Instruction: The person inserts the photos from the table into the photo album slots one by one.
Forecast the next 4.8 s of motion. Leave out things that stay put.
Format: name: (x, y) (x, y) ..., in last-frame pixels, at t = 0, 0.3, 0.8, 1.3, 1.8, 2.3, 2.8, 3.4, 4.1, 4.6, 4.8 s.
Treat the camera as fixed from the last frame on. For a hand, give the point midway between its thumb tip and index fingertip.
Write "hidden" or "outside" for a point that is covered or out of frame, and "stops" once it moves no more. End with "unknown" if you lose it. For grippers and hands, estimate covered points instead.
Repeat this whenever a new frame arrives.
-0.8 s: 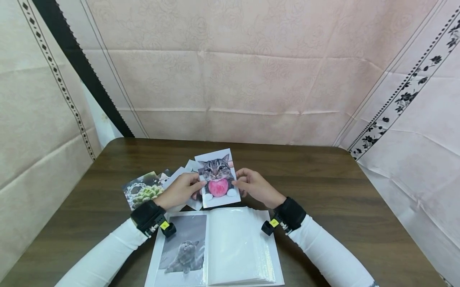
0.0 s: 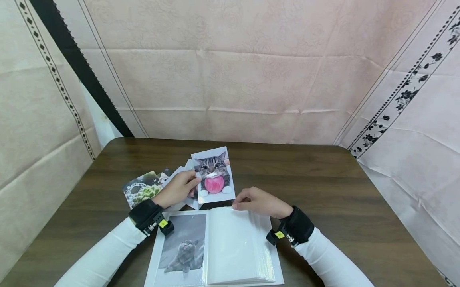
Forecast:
left hand: (198, 183) (196, 182) (196, 182) (197, 182) (198, 183) (200, 184) (202, 183) (207, 182) stops

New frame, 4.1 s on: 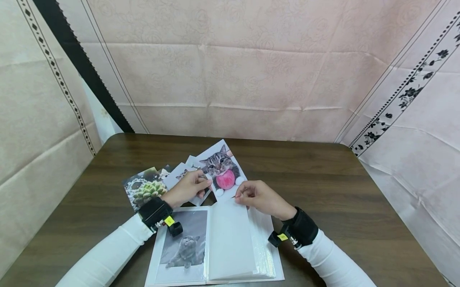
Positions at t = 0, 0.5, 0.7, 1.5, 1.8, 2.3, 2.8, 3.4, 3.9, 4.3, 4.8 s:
left hand: (209, 183) (208, 182) (208, 181) (209, 183) (207, 185) (204, 186) (203, 188) (203, 188) (205, 188) (202, 166) (205, 168)
right hand: (235, 200) (235, 200) (234, 199) (234, 197) (237, 193) stops

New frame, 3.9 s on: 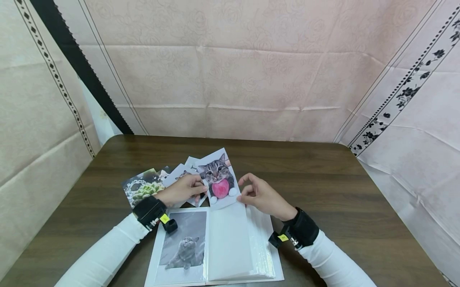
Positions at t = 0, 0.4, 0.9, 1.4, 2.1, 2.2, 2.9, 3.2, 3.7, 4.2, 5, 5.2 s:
photo of tabby cat with pink ball: (218, 179) (220, 179) (220, 180) (220, 182) (222, 185) (222, 185) (222, 189) (223, 189) (223, 191) (223, 192) (224, 197) (224, 199)
left hand: (205, 189) (201, 167) (204, 168) (205, 170) (206, 172) (206, 172) (208, 174) (208, 175) (209, 176) (210, 177) (211, 180) (211, 181)

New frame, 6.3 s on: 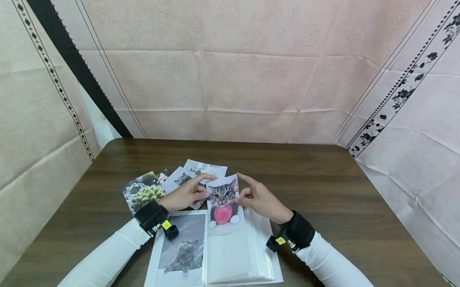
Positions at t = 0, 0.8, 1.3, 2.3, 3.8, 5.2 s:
photo of tabby cat with pink ball: (224, 205) (223, 208) (224, 211) (224, 216) (225, 224) (225, 231)
left hand: (211, 186) (212, 189) (212, 190) (213, 193) (213, 199) (213, 203)
right hand: (235, 187) (235, 187) (235, 188) (235, 190) (235, 194) (234, 197)

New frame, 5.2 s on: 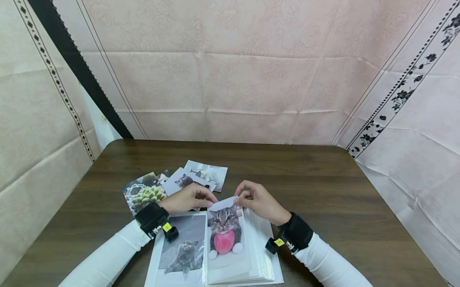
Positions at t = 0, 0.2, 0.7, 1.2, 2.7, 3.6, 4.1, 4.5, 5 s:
photo of tabby cat with pink ball: (225, 232) (226, 235) (227, 237) (227, 239) (214, 234) hidden hidden hidden hidden
white photo album sleeve page: (226, 240) (227, 240) (227, 240) (228, 241) (214, 235) (199, 243) (186, 244) stops
left hand: (213, 204) (214, 206) (215, 207) (215, 208) (211, 196) (196, 201) (185, 205) (184, 210) (184, 216)
right hand: (235, 198) (235, 199) (235, 200) (234, 200) (222, 206) (220, 215) stops

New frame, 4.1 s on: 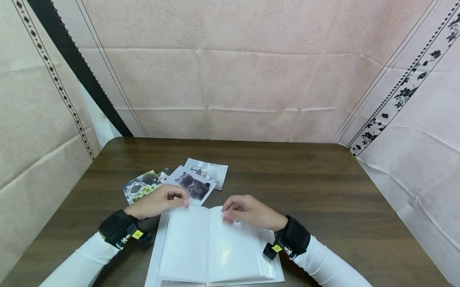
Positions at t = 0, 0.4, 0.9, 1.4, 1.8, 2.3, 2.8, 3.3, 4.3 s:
left hand: (186, 204) (184, 209) (184, 214) stops
right hand: (223, 214) (222, 214) (222, 215) (219, 210) (212, 194) (207, 186) (201, 184) stops

